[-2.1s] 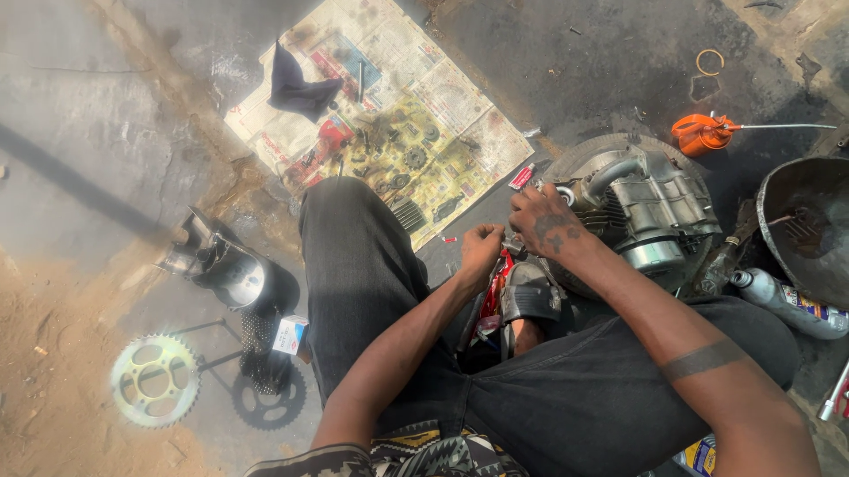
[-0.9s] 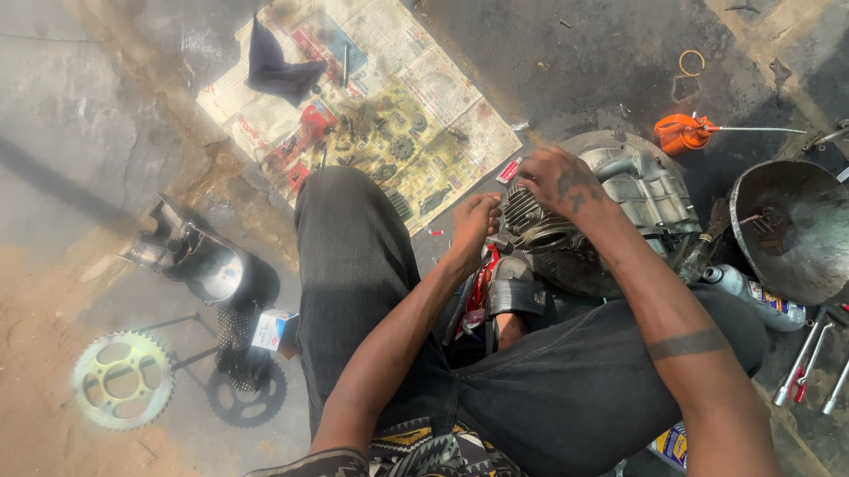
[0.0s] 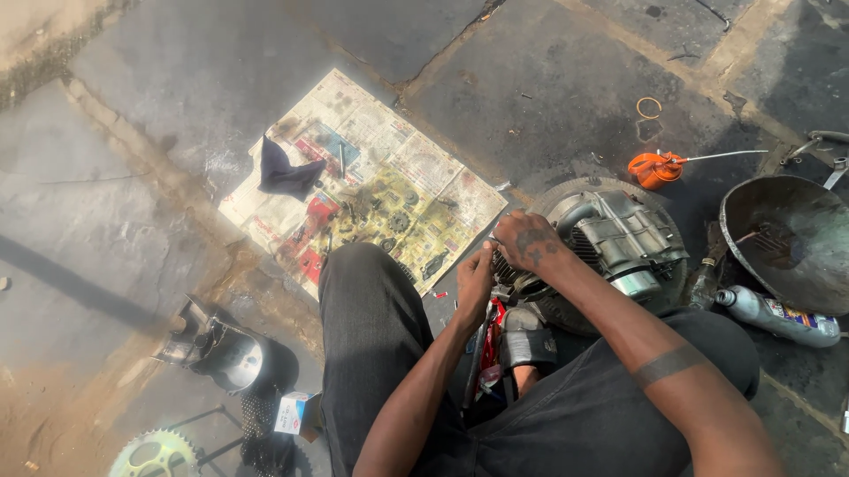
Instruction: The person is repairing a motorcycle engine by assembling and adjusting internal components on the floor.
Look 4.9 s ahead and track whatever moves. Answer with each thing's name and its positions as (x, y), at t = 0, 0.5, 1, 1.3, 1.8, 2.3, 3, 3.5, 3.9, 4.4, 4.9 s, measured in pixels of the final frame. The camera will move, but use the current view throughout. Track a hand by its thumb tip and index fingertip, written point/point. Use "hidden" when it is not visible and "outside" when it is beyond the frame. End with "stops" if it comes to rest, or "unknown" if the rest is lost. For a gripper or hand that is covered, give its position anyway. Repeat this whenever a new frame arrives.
small metal pin: (494, 240) (493, 240) (492, 239) (484, 249) (473, 263) (464, 269) (492, 264) stops
left hand: (488, 243)/(503, 255) (488, 242)/(492, 276) (486, 240)/(496, 272) (480, 240)/(499, 264) (465, 253)/(475, 252) (476, 261)/(474, 258) (490, 263)/(489, 252) (490, 262)/(486, 248) (489, 264)/(487, 247) (484, 265)/(490, 247) (492, 261)/(488, 250)
right hand: (500, 246)/(507, 240) (502, 243)/(508, 243) (507, 257)/(503, 239) (501, 263)/(497, 244) (501, 249)/(500, 236) (541, 216)/(539, 204) (580, 207)/(585, 189) (582, 209)/(589, 188) stops

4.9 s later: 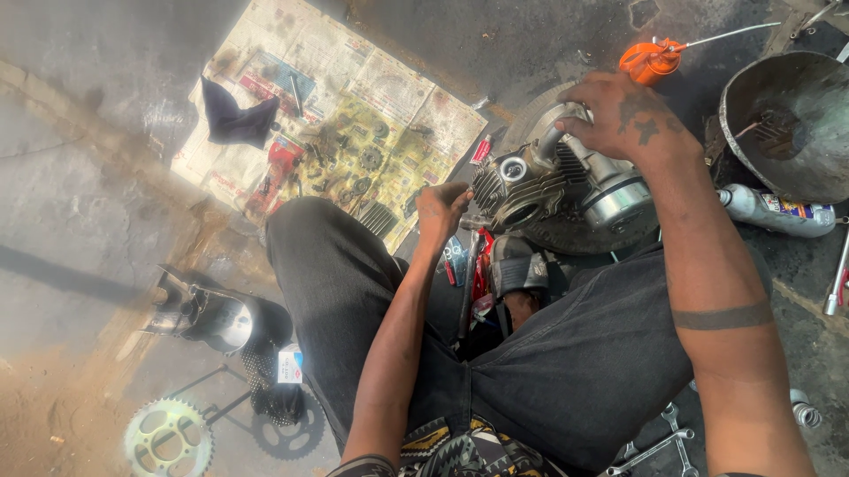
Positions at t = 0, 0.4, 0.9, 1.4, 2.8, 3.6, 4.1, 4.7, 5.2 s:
right hand: (559, 127)/(567, 99) (559, 130)/(568, 102) (559, 131)/(568, 103) (562, 131)/(569, 102) (497, 203)/(490, 189) stops

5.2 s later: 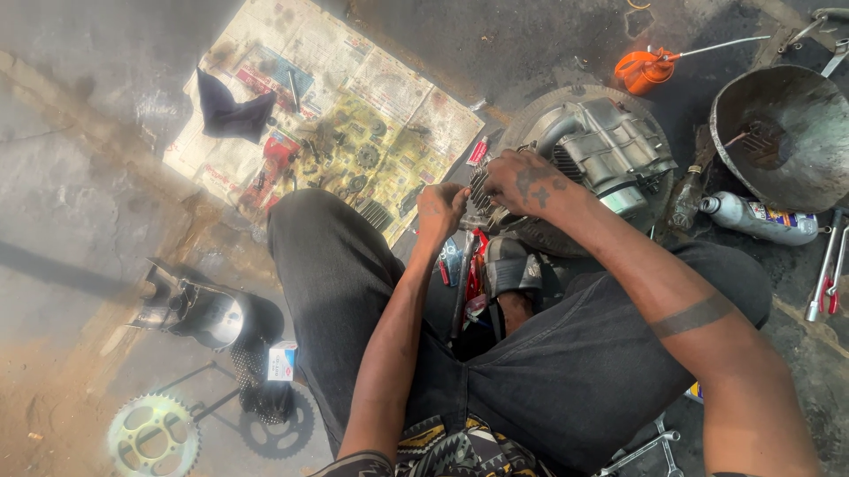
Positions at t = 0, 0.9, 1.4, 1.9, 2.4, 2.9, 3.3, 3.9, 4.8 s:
small metal pin: (470, 189) (469, 188) (470, 191) (468, 191) (469, 190) (469, 192) (469, 190) (463, 200) (490, 219)
left hand: (469, 190)/(466, 191) (468, 190)/(465, 185) (469, 193)/(465, 189) (469, 191)/(466, 185) (469, 190)/(466, 188) (470, 192)/(466, 187) (469, 191)/(465, 188) (466, 202)/(465, 190) (489, 216)/(480, 212)
right hand: (493, 207)/(490, 197) (491, 205)/(488, 198) (492, 208)/(487, 194) (490, 207)/(492, 197) (493, 207)/(489, 199) (492, 207)/(487, 195) (490, 207)/(488, 201) (485, 200)/(482, 183) (479, 182)/(480, 172)

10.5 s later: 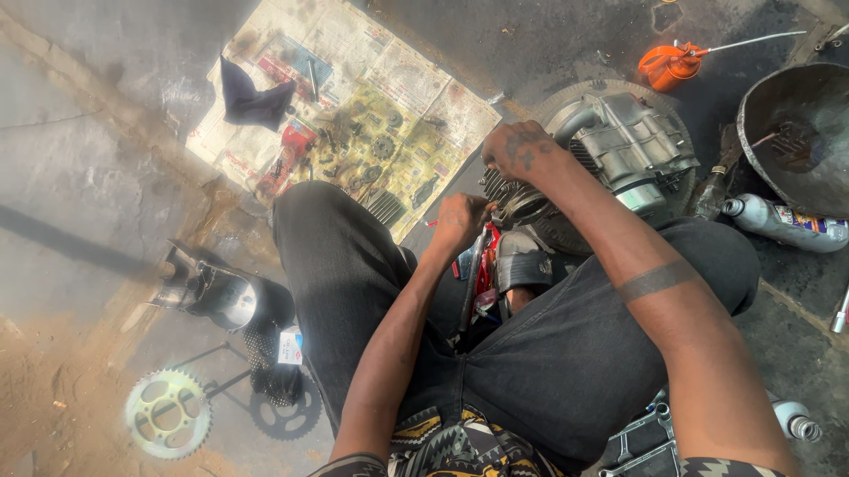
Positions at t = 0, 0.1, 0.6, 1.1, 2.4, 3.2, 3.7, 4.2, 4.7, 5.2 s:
small metal pin: (494, 204) (494, 206) (495, 206) hidden hidden hidden (477, 187) (482, 185) stops
left hand: (496, 205)/(491, 203) (493, 205)/(492, 203) (496, 205)/(490, 206) (498, 205)/(489, 206) (500, 206)/(486, 211) (501, 205)/(486, 213) (480, 192)/(474, 185) (483, 189)/(480, 179) stops
right hand: (498, 167)/(494, 166) (498, 166)/(495, 166) (495, 179)/(491, 169) (504, 200)/(502, 194) (504, 201)/(502, 192) (507, 197)/(506, 190) stops

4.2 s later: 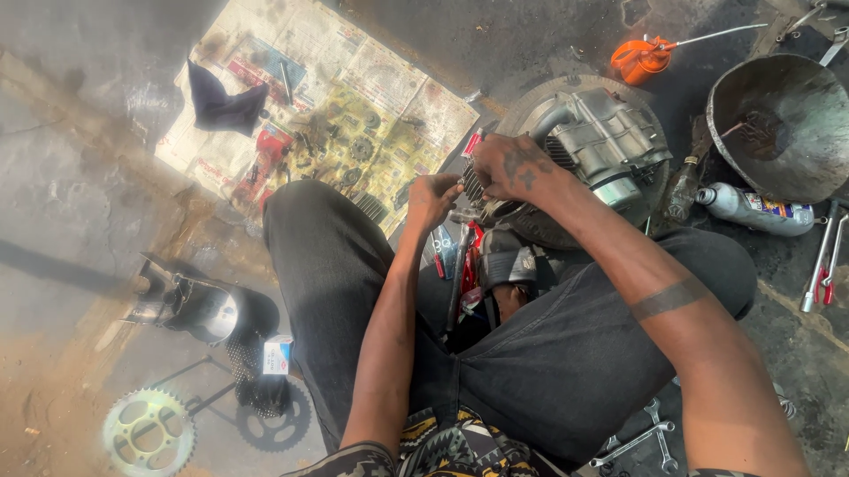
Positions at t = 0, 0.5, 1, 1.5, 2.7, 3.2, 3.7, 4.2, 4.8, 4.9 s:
left hand: (462, 187)/(459, 177) (460, 182)/(461, 174) (463, 184)/(462, 178) (465, 184)/(463, 175) (463, 184)/(460, 174) (505, 388)/(498, 389) (588, 322)/(576, 294) (457, 185)/(450, 176) (465, 182)/(460, 179) (465, 182)/(461, 180)

